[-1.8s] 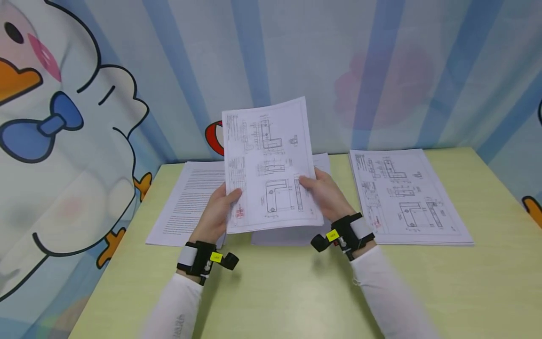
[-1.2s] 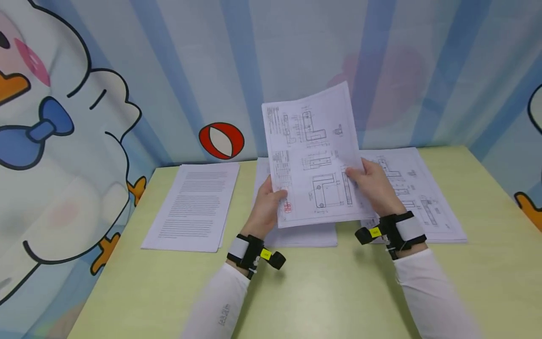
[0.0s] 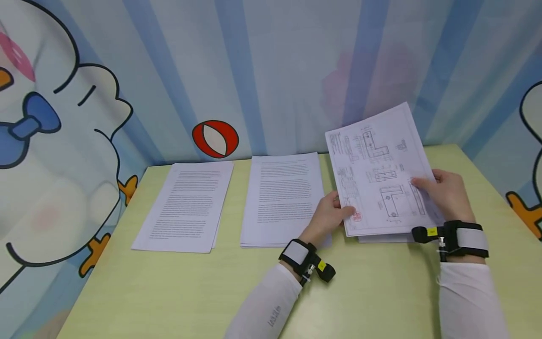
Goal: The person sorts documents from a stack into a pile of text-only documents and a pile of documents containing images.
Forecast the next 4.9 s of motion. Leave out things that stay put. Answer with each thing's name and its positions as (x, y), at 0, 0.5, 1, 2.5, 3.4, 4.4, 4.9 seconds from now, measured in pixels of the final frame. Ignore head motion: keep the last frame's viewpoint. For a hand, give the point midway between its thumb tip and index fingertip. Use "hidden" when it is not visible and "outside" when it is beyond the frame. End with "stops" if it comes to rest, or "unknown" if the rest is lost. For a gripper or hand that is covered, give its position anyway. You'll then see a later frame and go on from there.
technical drawing sheet with red stamp: (380, 173) (387, 188) (390, 191) stops
left hand: (347, 199) (350, 202) (352, 207) (292, 186) (191, 193) (171, 208) (177, 210)
right hand: (405, 175) (414, 184) (424, 188) (342, 172) (276, 183) (224, 203) (230, 197)

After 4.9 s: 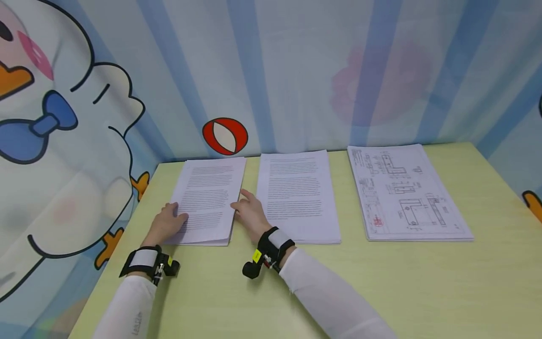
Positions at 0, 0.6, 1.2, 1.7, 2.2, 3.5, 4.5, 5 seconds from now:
text-only sheet: (206, 199) (211, 202) (221, 196) (240, 172) (273, 160) (297, 194) stops
left hand: (187, 206) (192, 205) (200, 203) (208, 187) (244, 179) (261, 203) (237, 192) (196, 194)
right hand: (239, 194) (242, 196) (247, 195) (269, 179) (304, 170) (327, 200) (317, 180) (268, 185)

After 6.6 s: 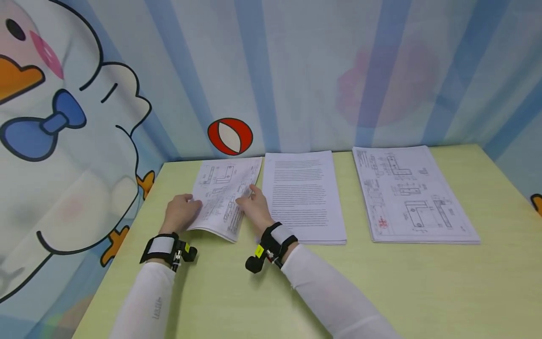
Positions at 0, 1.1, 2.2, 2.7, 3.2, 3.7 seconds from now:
technical drawing sheet without stamp: (223, 197) (225, 193) (299, 158) (369, 162) (399, 173) (407, 189)
left hand: (201, 197) (201, 203) (271, 174) (339, 189) (355, 213) (358, 218)
right hand: (246, 190) (249, 196) (326, 163) (393, 167) (422, 176) (430, 190)

